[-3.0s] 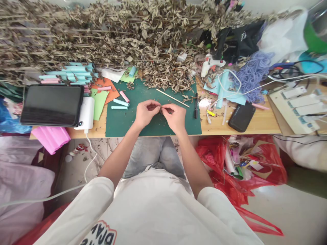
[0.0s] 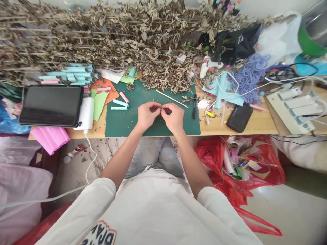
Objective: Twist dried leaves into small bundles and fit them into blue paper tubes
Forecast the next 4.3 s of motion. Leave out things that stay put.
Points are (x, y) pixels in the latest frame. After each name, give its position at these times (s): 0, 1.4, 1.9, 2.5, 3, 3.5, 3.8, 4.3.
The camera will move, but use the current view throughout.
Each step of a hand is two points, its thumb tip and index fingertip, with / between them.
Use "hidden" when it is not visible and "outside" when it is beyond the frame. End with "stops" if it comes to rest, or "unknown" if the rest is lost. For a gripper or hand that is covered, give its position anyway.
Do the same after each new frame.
left hand: (160, 109)/(162, 107) (159, 108)/(163, 107) (157, 105)/(160, 104) (155, 103)/(159, 99) (158, 105)/(159, 103) (132, 102)/(135, 95) (116, 109)/(118, 105) (125, 112)/(127, 109)
right hand: (163, 109)/(161, 109) (168, 108)/(163, 106) (165, 106)/(162, 106) (166, 105)/(162, 108) (165, 106)/(162, 108) (167, 107)/(163, 108) (168, 107)/(164, 108) (170, 109)/(166, 108)

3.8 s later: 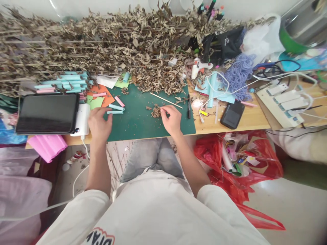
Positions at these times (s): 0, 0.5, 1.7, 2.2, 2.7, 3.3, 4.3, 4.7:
blue paper tube: (116, 108) (116, 108) (111, 103) (140, 108) (149, 109) (151, 112) (146, 109) (148, 110)
left hand: (112, 113)/(114, 109) (121, 116)/(123, 113) (113, 106)/(111, 103) (142, 111)/(139, 106) (150, 113)/(150, 108) (155, 114)/(156, 110) (150, 111)/(149, 108) (151, 112)/(150, 109)
right hand: (163, 109)/(159, 110) (164, 110)/(161, 110) (123, 124)/(121, 120) (161, 108)/(159, 103) (158, 103)/(155, 105) (156, 107)/(154, 109) (159, 116)/(160, 113) (163, 111)/(161, 112)

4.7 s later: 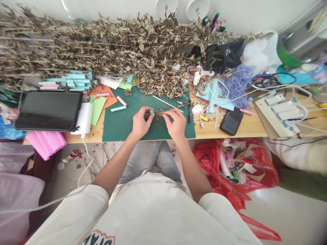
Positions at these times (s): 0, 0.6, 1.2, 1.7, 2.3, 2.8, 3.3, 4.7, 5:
blue paper tube: (151, 112) (151, 113) (152, 112) (153, 114) (153, 113) (151, 113) (139, 106) (152, 111) (151, 112)
small clump of dried leaves: (159, 115) (159, 115) (159, 114) (157, 115) hidden hidden (152, 113) (155, 111) (156, 112)
left hand: (153, 115)/(152, 111) (154, 115)/(152, 111) (154, 115)/(153, 111) (154, 117)/(154, 114) (153, 116)/(154, 112) (153, 115)/(152, 112) (142, 109)/(139, 105) (153, 114)/(154, 110) (152, 115)/(154, 110)
right hand: (165, 114)/(163, 115) (165, 111)/(162, 110) (165, 109)/(162, 108) (158, 112)/(157, 112) (154, 112)/(152, 112) (158, 114)/(155, 110) (151, 115)/(148, 111) (155, 110)/(152, 108) (154, 111)/(152, 111)

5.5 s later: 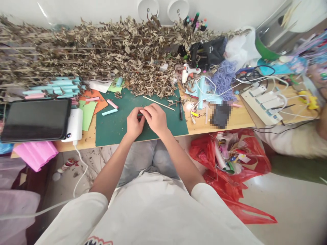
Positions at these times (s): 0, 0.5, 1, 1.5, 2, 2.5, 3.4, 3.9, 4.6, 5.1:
right hand: (141, 110)/(142, 112) (154, 113)/(154, 112) (154, 112)/(152, 111) (152, 107)/(150, 106) (145, 109)/(144, 111) (145, 111)/(141, 102) (147, 110)/(145, 108) (158, 114)/(156, 110) (149, 109)/(146, 110) (146, 111)/(144, 106)

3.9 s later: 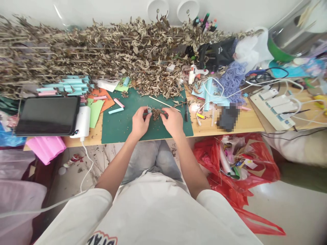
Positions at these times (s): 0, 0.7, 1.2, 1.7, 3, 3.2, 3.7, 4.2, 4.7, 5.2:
thin wooden stick: (165, 104) (165, 104) (165, 104) (165, 104) (164, 104) (169, 97) (169, 110) (167, 97) (160, 93) (156, 97)
right hand: (163, 114)/(162, 110) (155, 109)/(152, 110) (152, 111)/(150, 106) (152, 112)/(149, 109) (176, 110)/(172, 109) (175, 112)/(172, 111) (150, 110)/(150, 112) (153, 105)/(152, 107) (152, 100)/(152, 103) (151, 101)/(149, 105)

